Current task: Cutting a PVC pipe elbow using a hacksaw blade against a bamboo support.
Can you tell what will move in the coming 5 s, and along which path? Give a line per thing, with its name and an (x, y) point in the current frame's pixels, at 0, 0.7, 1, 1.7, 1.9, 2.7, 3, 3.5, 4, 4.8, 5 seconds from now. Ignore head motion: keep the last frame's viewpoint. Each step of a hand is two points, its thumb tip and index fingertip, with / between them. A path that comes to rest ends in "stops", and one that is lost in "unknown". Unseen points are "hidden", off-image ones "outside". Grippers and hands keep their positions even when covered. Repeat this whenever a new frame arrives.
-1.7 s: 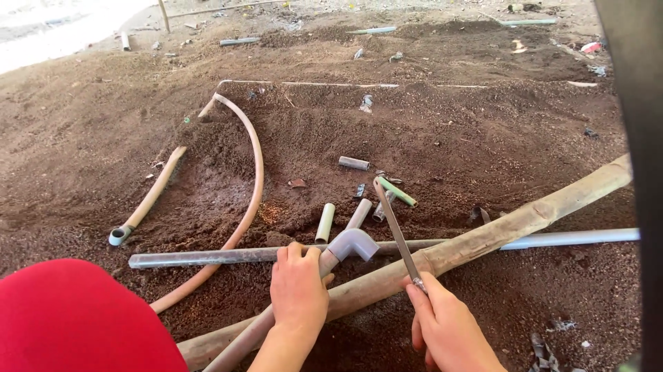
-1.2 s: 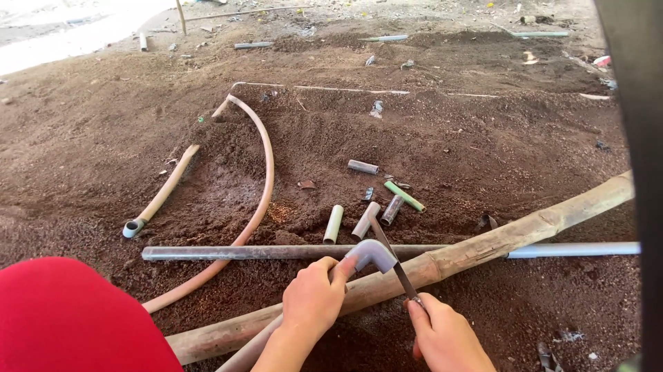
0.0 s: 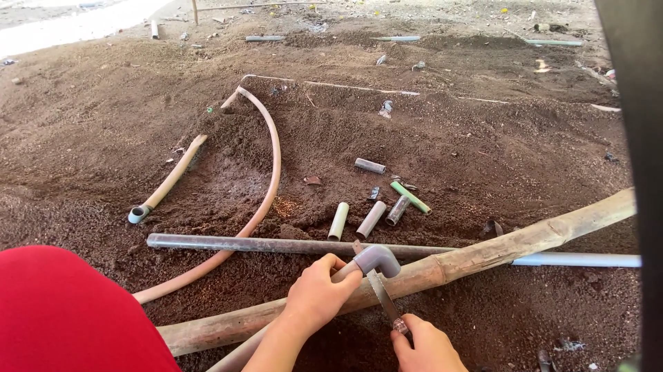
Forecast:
grey PVC pipe with elbow: (302, 307) (299, 310) (318, 315) (323, 313) (323, 310) (323, 314) (322, 315) (323, 314) stops
hacksaw blade: (379, 290) (438, 270) (370, 275) (369, 287) (370, 285) (361, 279) (366, 284) stops
left hand: (356, 275)/(346, 282) (354, 286)/(348, 272) (360, 303)/(350, 284) (363, 314)/(329, 278) (364, 316)/(332, 280) (346, 310)/(337, 287) (345, 307)/(338, 289) (345, 301)/(339, 289) (344, 300)/(339, 289) (340, 301)/(344, 292) (339, 298)/(343, 292)
right hand: (395, 332)/(400, 342) (457, 319)/(457, 327) (405, 330)/(405, 319) (417, 349)/(417, 339) (399, 366)/(396, 304) (414, 353)/(368, 285) outside/(387, 300) outside/(393, 310) outside/(386, 297) (432, 366)/(384, 293) (444, 357)/(387, 293)

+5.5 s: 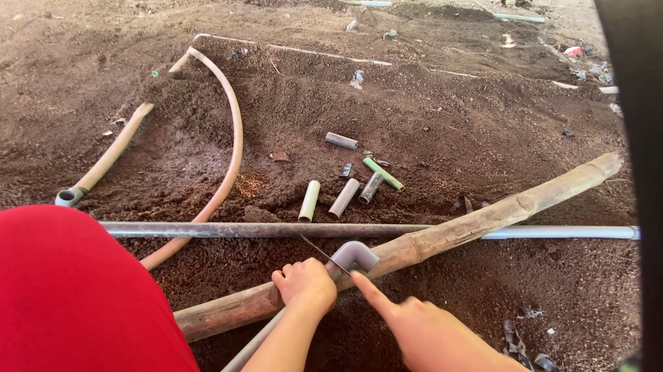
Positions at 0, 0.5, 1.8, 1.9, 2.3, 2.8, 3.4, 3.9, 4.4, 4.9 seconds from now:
hacksaw blade: (337, 265) (336, 264) (335, 262) (325, 256) (335, 262) stops
left hand: (315, 275)/(316, 274) (315, 283)/(315, 275) (316, 296)/(314, 275) (316, 300)/(315, 278) (317, 297)/(315, 276) (317, 300)/(317, 276) (315, 275)/(317, 276) (316, 270)/(315, 275) (316, 295)/(316, 274) (318, 288)/(316, 275)
right hand: (418, 339)/(355, 275) (411, 345)/(354, 277) (407, 333)/(349, 271) (390, 317)/(335, 263) (410, 335)/(350, 270) (410, 341)/(351, 271) (381, 310)/(336, 262) (389, 318)/(340, 264) stops

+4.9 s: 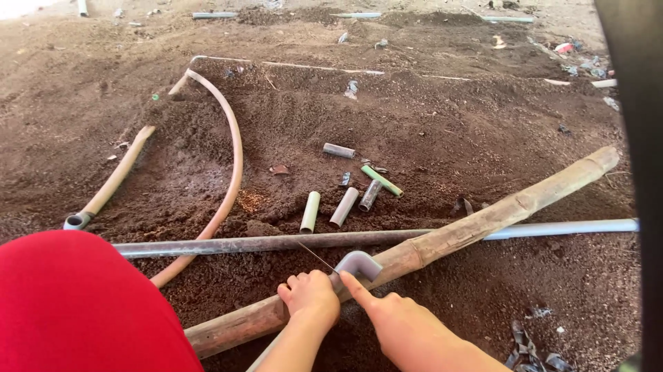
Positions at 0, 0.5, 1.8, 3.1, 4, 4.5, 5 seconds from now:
grey PVC pipe with elbow: (307, 308) (308, 310) (310, 305) (312, 305) (278, 277) (310, 295) (306, 292)
hacksaw blade: (335, 270) (335, 273) (346, 278) (366, 293) (351, 256) (367, 220) (372, 218)
left hand: (322, 299)/(320, 286) (315, 281)/(317, 284) (322, 315)/(318, 288) (324, 309)/(319, 289) (316, 260)/(303, 263) (342, 303)/(330, 307) (332, 286)/(315, 284)
right hand: (393, 327)/(342, 275) (399, 337)/(344, 279) (396, 362)/(363, 289) (421, 368)/(399, 291) (412, 325)/(402, 299) (413, 305)/(403, 287) (410, 308)/(407, 312)

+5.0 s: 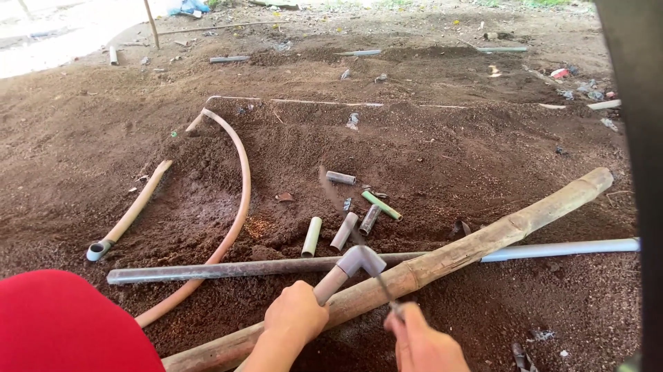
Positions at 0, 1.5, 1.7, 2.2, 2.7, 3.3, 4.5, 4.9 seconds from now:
grey PVC pipe with elbow: (301, 312) (291, 315) (299, 316) (286, 327) (291, 329) (306, 328) (312, 327) (300, 338)
hacksaw blade: (360, 241) (400, 235) (400, 243) (359, 284) (355, 288) (360, 293) stops
left hand: (325, 306)/(310, 305) (314, 262)/(313, 295) (322, 267)/(323, 294) (345, 291)/(321, 302) (331, 321)/(311, 293) (331, 327)/(331, 298) (334, 334)/(333, 300) (317, 350)/(315, 299)
right hand: (397, 326)/(395, 331) (413, 310)/(396, 297) (414, 311)/(399, 306) (397, 352)/(380, 293) outside/(377, 298) outside/(379, 307) (404, 368)/(375, 314) (402, 354)/(373, 309)

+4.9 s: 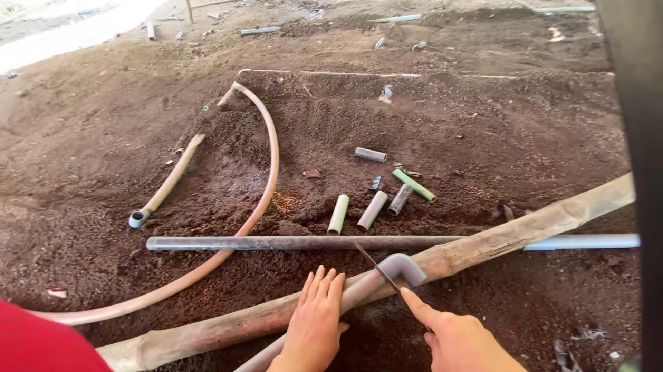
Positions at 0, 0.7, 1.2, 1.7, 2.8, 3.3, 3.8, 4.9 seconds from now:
grey PVC pipe with elbow: (324, 313) (292, 315) (278, 312) (291, 300) (322, 291) (337, 286) (343, 282) (345, 283)
hacksaw blade: (385, 276) (372, 275) (381, 276) (391, 270) (394, 271) (394, 268) hidden (386, 259)
left hand: (341, 326)/(341, 276) (284, 318)/(322, 274) (304, 327)/(330, 274) (322, 324)/(347, 278) (381, 310)/(357, 281) (396, 313)/(372, 278) (383, 307)/(368, 281) (376, 306)/(367, 285)
right hand: (430, 339)/(401, 291) (424, 336)/(386, 286) (433, 344)/(393, 287) (440, 353)/(402, 287) (436, 359)/(404, 289) (422, 362)/(412, 292) unknown

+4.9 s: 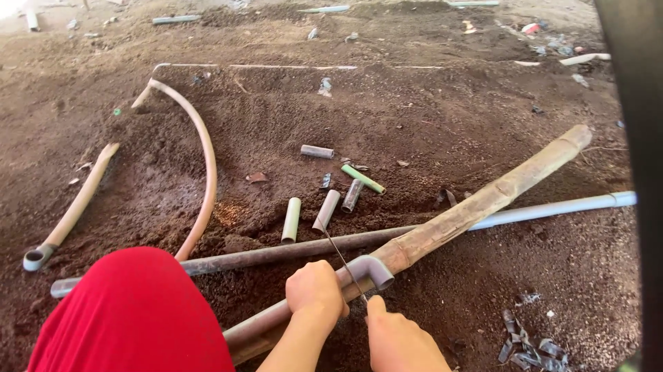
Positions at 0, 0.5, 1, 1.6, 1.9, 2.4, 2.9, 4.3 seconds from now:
hacksaw blade: (346, 266) (351, 274) (355, 281) (360, 289) (371, 302) (355, 282) (352, 278) (345, 271)
left hand: (341, 316)/(330, 295) (333, 315)/(332, 298) (333, 316)/(332, 299) (336, 322)/(315, 296) (336, 320)/(316, 297) (334, 319)/(316, 294) (335, 321)/(317, 297) (331, 322)/(320, 298)
right hand: (375, 324)/(380, 330) (385, 344)/(388, 341) unknown

